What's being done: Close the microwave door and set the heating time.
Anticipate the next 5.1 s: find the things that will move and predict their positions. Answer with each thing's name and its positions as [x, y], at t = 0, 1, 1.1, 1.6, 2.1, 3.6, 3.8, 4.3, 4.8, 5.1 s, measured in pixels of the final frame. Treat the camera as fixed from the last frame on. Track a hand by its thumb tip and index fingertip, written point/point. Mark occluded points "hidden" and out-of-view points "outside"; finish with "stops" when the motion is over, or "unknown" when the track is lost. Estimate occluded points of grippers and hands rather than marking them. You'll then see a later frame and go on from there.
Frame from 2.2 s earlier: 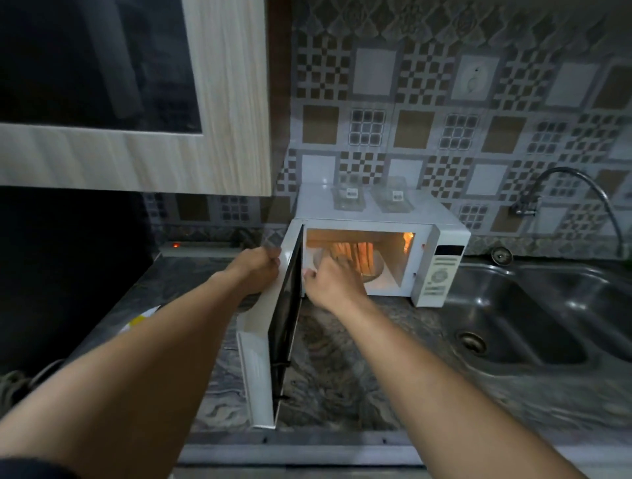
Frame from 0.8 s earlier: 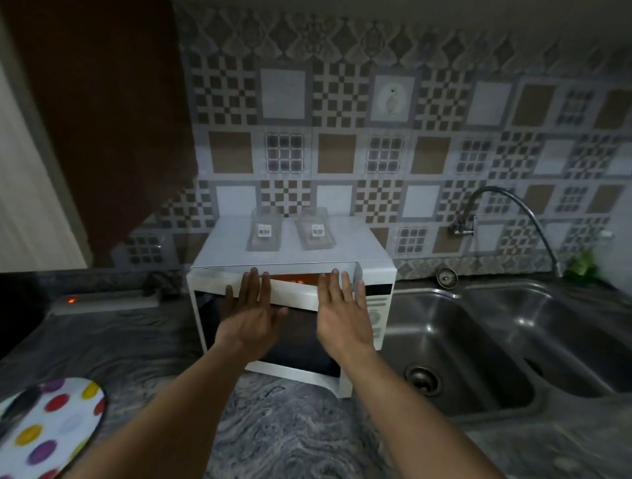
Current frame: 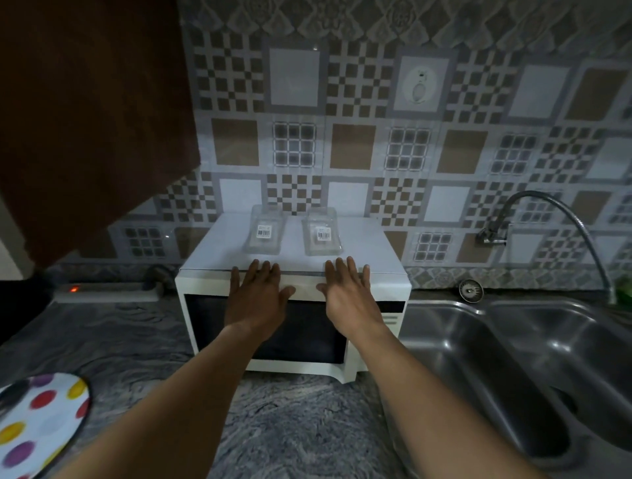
left hand: [289, 283]/[276, 260] [291, 281]/[277, 265] [291, 280]/[277, 266] [290, 278]/[278, 268] [295, 295]/[275, 263] [342, 415]/[326, 384] [342, 415]/[326, 384] [342, 415]/[326, 383] [334, 416]/[321, 385] [334, 419]/[323, 387]
right hand: [325, 283]/[331, 260] [326, 282]/[328, 280] [325, 281]/[327, 280] [325, 281]/[326, 276] [338, 313]/[339, 265] [381, 349]/[398, 320] [382, 355]/[400, 318] [382, 353]/[401, 319] [367, 422]/[375, 388] [365, 426]/[373, 396]

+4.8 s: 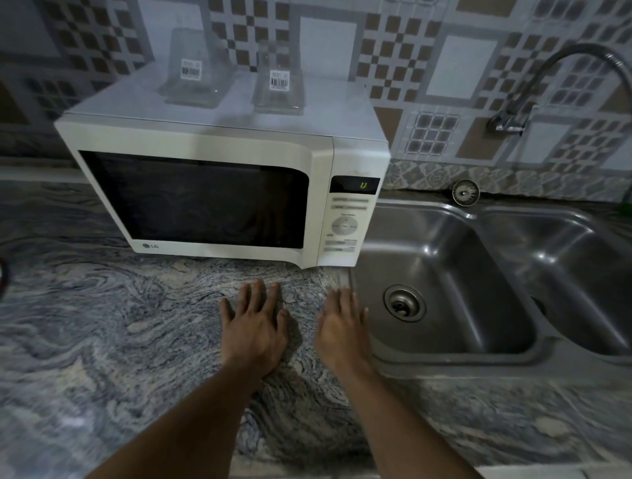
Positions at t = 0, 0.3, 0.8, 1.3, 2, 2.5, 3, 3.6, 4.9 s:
left hand: [284, 306]/[274, 275] [284, 309]/[276, 277] [284, 307]/[276, 276] [284, 309]/[276, 276] [284, 310]/[276, 277] [284, 310]/[276, 278] [283, 310]/[275, 278] [290, 308]/[281, 277] [299, 307]/[283, 275]
right hand: [322, 314]/[335, 281] [317, 317]/[333, 290] [316, 317]/[331, 289] [313, 321]/[328, 290] [313, 319]/[329, 290] [311, 319]/[326, 289] [311, 318]/[324, 289] [322, 304]/[332, 279] [343, 247]/[359, 238]

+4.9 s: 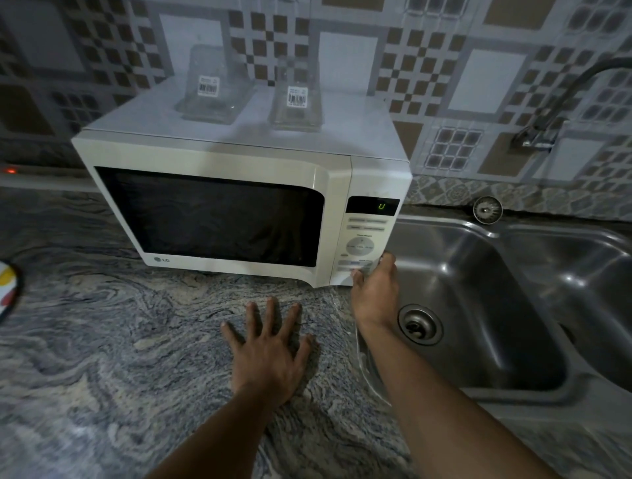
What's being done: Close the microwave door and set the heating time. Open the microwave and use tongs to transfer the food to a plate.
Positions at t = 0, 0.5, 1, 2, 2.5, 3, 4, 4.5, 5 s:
white microwave door: [215, 216] [215, 216] [216, 221] [219, 220] [213, 229] [208, 231] [105, 334] [28, 326] outside
left hand: [310, 332]/[295, 296] [309, 278]/[298, 255] [329, 221]/[326, 233] [318, 226]/[321, 243] [297, 220]/[293, 232] [295, 175]/[296, 164] [86, 248]/[67, 236] outside outside
right hand: [358, 269]/[375, 259] [371, 220]/[409, 170] [373, 192]/[380, 154] [384, 212]/[382, 148] [393, 202]/[381, 151] [386, 178]/[372, 182] [219, 181]/[226, 148] [142, 172]/[144, 132] outside/[7, 142]

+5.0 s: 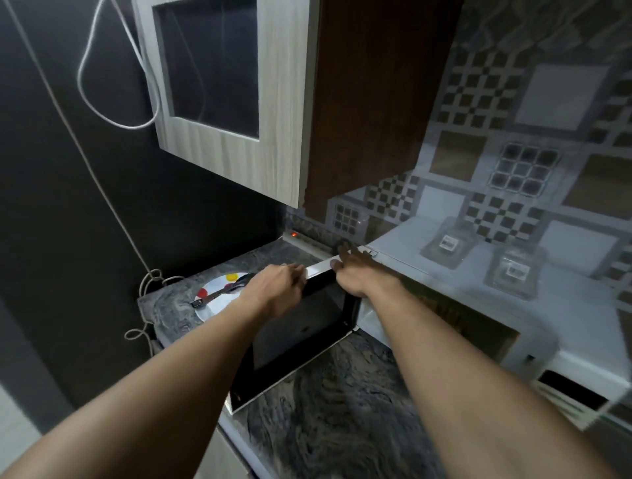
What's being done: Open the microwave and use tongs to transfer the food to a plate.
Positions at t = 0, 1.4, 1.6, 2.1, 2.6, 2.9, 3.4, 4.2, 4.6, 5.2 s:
white microwave door: [294, 324] [283, 307] stops
polka dot plate: [221, 295] [221, 295] [221, 295] [221, 295] [224, 292] [220, 289] [214, 282] [194, 273] [160, 266] [68, 284]
left hand: [301, 275]/[298, 286] [220, 246]/[229, 235] [218, 256]/[228, 247] [220, 273]/[230, 261] [219, 284]/[222, 279] [216, 280]/[223, 275] [212, 274]/[226, 265] [198, 265]/[212, 257] [167, 258]/[184, 246] [110, 265]/[134, 254]
right hand: [338, 262]/[342, 248] [246, 250]/[264, 253] [244, 271]/[266, 264] [252, 296]/[275, 288] [253, 307]/[270, 312] [244, 305]/[260, 306] [237, 302]/[254, 296] [226, 299]/[243, 285] [199, 289]/[217, 275] [126, 311]/[162, 306]

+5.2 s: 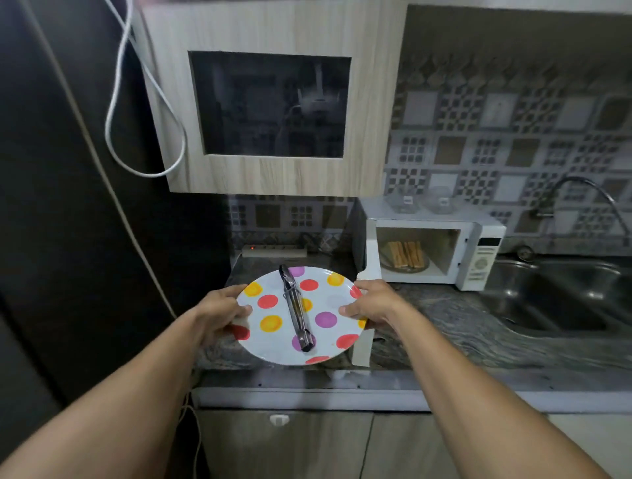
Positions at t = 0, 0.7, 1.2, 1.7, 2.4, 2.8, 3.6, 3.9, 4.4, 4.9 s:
polka dot plate: [300, 314] [426, 378] [499, 358] [467, 329] [428, 323] [423, 329] stops
metal tongs: [296, 308] [296, 308] [296, 308] [296, 308] [296, 308] [296, 308] [296, 308] [296, 308] [437, 308] [443, 279]
left hand: [248, 310]/[253, 293] [364, 364]/[367, 337] [454, 345]/[447, 323] [437, 317]/[430, 299] [405, 308]/[393, 298] [404, 311]/[393, 299] [400, 313]/[390, 303] [406, 304]/[396, 299] [437, 307]/[431, 305] [445, 273]/[442, 274]
right hand: [341, 312]/[350, 299] [496, 410]/[495, 377] [573, 375]/[561, 352] [519, 334]/[512, 318] [464, 314]/[463, 299] [458, 320]/[459, 307] [452, 318]/[452, 308] [453, 319]/[457, 307] [446, 320]/[448, 327] [445, 296]/[447, 300]

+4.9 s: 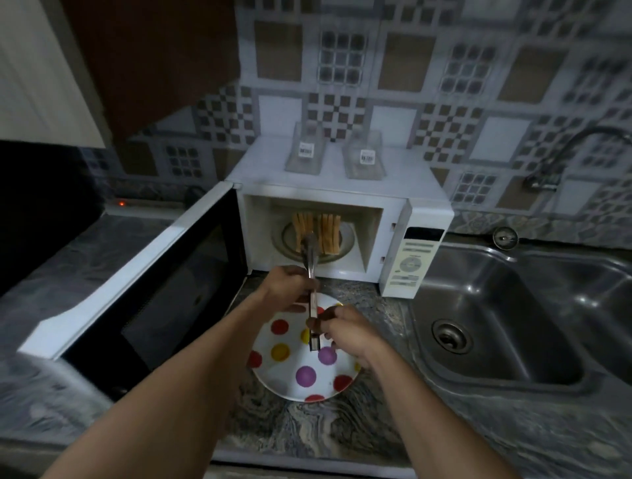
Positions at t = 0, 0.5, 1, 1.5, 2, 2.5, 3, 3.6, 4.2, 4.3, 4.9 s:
metal tongs: [312, 293] [309, 254] [318, 257] [320, 274] [337, 270] [331, 252] [330, 247] [329, 245] [331, 244] [332, 244] [359, 256]
toasted sandwich: [329, 233] [329, 233] [329, 233] [329, 233] [329, 233] [329, 233] [330, 229] [331, 225] [333, 225] [333, 224] [357, 233]
left hand: [320, 283]/[317, 283] [309, 233]/[312, 234] [318, 239]/[319, 244] [284, 294]/[282, 288] [268, 337]/[254, 320] [272, 325]/[255, 314] [274, 325]/[258, 312] [276, 324]/[257, 317] [274, 323]/[257, 310] [275, 322]/[257, 308] [269, 327]/[254, 310]
right hand: [309, 322]/[313, 329] [304, 293]/[310, 291] [321, 271]/[314, 278] [320, 287]/[322, 299] [332, 281]/[338, 296] [326, 261]/[343, 269] [327, 259]/[336, 264] [328, 243]/[341, 250] [336, 243]/[341, 252] [336, 242]/[342, 252] [354, 258]/[365, 270]

